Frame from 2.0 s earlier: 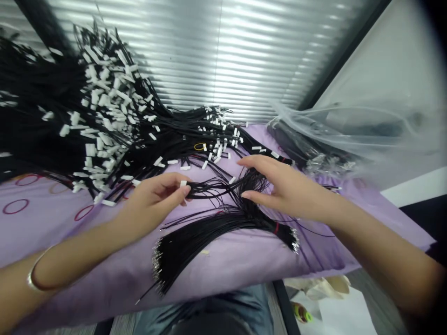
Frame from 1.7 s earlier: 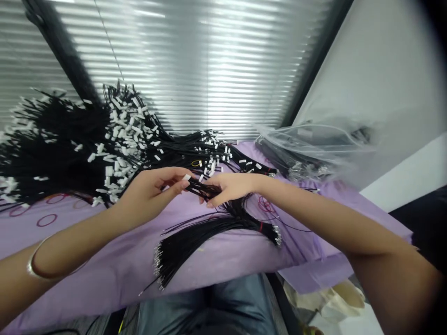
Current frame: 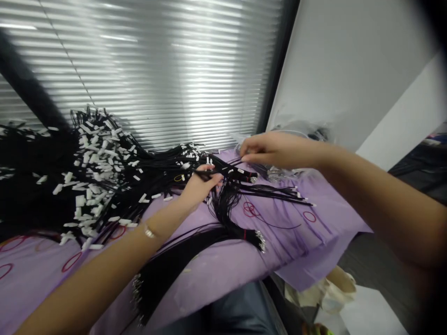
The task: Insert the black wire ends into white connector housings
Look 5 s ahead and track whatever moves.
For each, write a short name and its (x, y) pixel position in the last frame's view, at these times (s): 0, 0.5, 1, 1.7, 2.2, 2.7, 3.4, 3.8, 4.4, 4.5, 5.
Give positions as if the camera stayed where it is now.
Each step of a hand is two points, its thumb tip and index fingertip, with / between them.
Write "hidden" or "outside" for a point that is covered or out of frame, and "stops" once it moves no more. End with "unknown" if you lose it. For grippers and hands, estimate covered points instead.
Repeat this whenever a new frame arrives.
black wire harness with white connector: (225, 167) (262, 192) hidden hidden hidden hidden hidden hidden hidden hidden hidden
black wire harness with white connector: hidden hidden hidden (186, 157) (190, 205) (176, 220) (178, 211) (176, 207) (168, 202) (169, 205) (158, 200)
left hand: (222, 176)/(214, 167) (253, 196)/(253, 183) unknown
right hand: (243, 164)/(244, 166) (270, 195)/(275, 195) (193, 174)/(195, 168) (194, 154)/(203, 150) (209, 183)/(212, 185) (224, 211)/(230, 204) (194, 193)/(198, 188) (166, 169)/(169, 164) (202, 179)/(200, 183) (202, 180)/(202, 183) (181, 184)/(188, 183)

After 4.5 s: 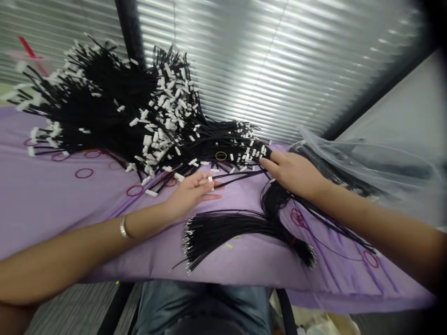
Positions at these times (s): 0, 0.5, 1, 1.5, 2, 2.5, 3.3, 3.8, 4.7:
black wire harness with white connector: (237, 177) (223, 167) (230, 172) (232, 194) (226, 196) (220, 202) (215, 204) stops
left hand: (217, 182)/(213, 179) (204, 171)/(199, 173) (210, 177)/(208, 175) (214, 191)/(213, 191) (209, 197)/(208, 192) (214, 209)/(214, 204) stops
right hand: (274, 165)/(267, 168) (243, 160)/(248, 162) (284, 178)/(266, 158) (209, 219)/(206, 217) (208, 223)/(209, 224) (217, 219)/(214, 221) (221, 211)/(218, 215) (223, 209)/(223, 214) (223, 209)/(222, 214)

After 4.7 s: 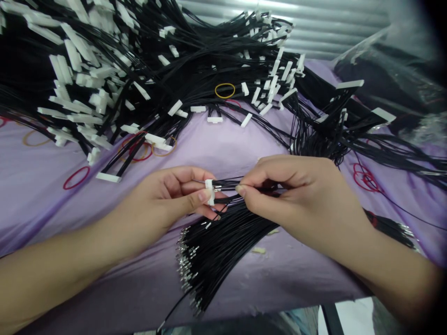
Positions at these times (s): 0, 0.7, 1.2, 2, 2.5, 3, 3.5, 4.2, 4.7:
black wire harness with white connector: (225, 186) (224, 186) (224, 185) (224, 187) (225, 191) (223, 192) (220, 193) (218, 193) (220, 189)
single black wire with metal terminal: (233, 190) (231, 191) (230, 191) (231, 194) (232, 197) (229, 196) (224, 196) (221, 197) (219, 193)
left hand: (222, 195)/(220, 187) (221, 193)/(220, 186) (224, 194)/(218, 186) (222, 195)/(221, 190) (221, 199)/(223, 191) (222, 200)/(224, 191) (223, 201)/(228, 196) (222, 203)/(224, 200) (224, 196)/(225, 190)
right hand: (245, 191)/(245, 203) (241, 194)/(243, 209) (240, 195)/(237, 205) (239, 200)/(241, 210) (240, 203)/(239, 213) (239, 202)/(237, 210) (228, 196)/(229, 208) (225, 200)/(226, 213) (226, 195)/(223, 193)

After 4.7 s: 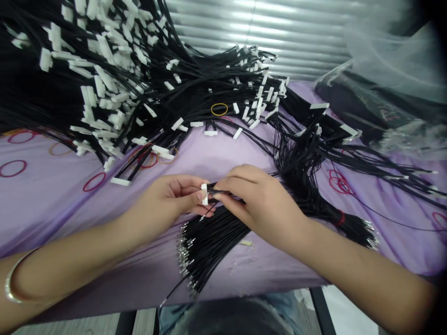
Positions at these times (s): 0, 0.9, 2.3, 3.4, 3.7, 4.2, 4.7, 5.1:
black wire harness with white connector: (214, 190) (226, 184) (213, 190) (215, 188) (216, 188) (217, 190) (217, 187) (217, 178)
single black wire with metal terminal: hidden (248, 168) (214, 194) (218, 195) (217, 195) (218, 196) (214, 194) hidden
left hand: (217, 195)/(218, 191) (213, 192)/(211, 191) (216, 198)/(219, 198) (214, 195)/(218, 192) (214, 197)/(217, 192) (212, 199)/(218, 193) (216, 194)/(218, 192) (207, 185)/(207, 180)
right hand: (218, 195)/(217, 194) (250, 169)/(242, 173) (218, 194)/(217, 193) (224, 194)/(223, 199) (221, 194)/(222, 200) (221, 196)/(223, 199) (221, 193)/(223, 189) (223, 197)/(221, 197)

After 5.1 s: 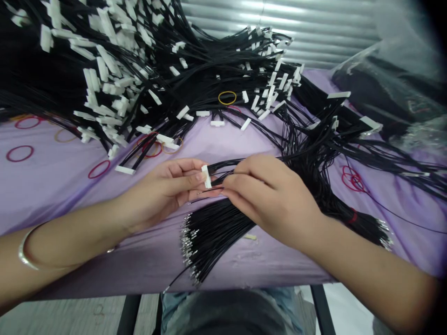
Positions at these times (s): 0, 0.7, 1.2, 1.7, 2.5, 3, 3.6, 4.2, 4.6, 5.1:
black wire harness with white connector: (222, 169) (222, 177) (221, 179) (220, 170) (232, 168) (220, 175) (219, 176) (228, 166) (221, 170) (221, 172)
single black wire with metal terminal: hidden hidden hidden hidden (212, 204) (223, 179) (219, 184) hidden hidden hidden
left hand: (211, 175)/(212, 171) (216, 186)/(220, 180) (217, 187)/(222, 184) (212, 174)/(216, 173) (209, 174)/(215, 173) (212, 182)/(220, 180) (214, 181)/(219, 179) (204, 170)/(209, 168) (211, 176)/(214, 176) (212, 178)/(216, 178)
right hand: (228, 189)/(226, 188) (230, 187)/(230, 190) (227, 184)/(228, 185) (229, 178)/(230, 172) (218, 202)/(213, 205) (230, 178)/(230, 179) (224, 180)/(227, 185) (211, 213)/(214, 216) (239, 179)/(232, 182) (233, 180)/(228, 185)

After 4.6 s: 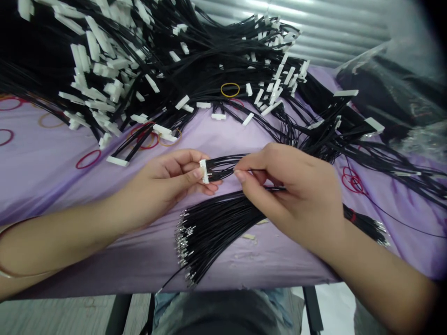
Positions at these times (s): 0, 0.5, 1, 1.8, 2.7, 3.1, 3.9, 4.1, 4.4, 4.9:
black wire harness with white connector: (222, 166) (223, 168) (229, 159) (223, 168) (222, 169) (241, 153) (235, 164) (236, 167) (232, 171) (225, 179)
single black wire with metal terminal: hidden hidden hidden hidden hidden hidden hidden hidden (219, 212) (232, 184)
left hand: (212, 172)/(215, 171) (213, 173)/(216, 174) (204, 165)/(209, 161) (209, 175)/(216, 171) (209, 174)/(219, 173) (210, 170)/(215, 140) (213, 164)/(206, 171) (214, 169)/(209, 180) (219, 183)/(216, 186) (215, 178)/(212, 192)
right hand: (242, 176)/(235, 178) (235, 177)/(230, 182) (217, 202)/(216, 200) (240, 175)/(233, 176) (232, 176)/(227, 178) (225, 200)/(224, 196) (225, 220)/(215, 223) (220, 222)/(221, 226) (229, 217)/(227, 225) (240, 189)/(239, 192)

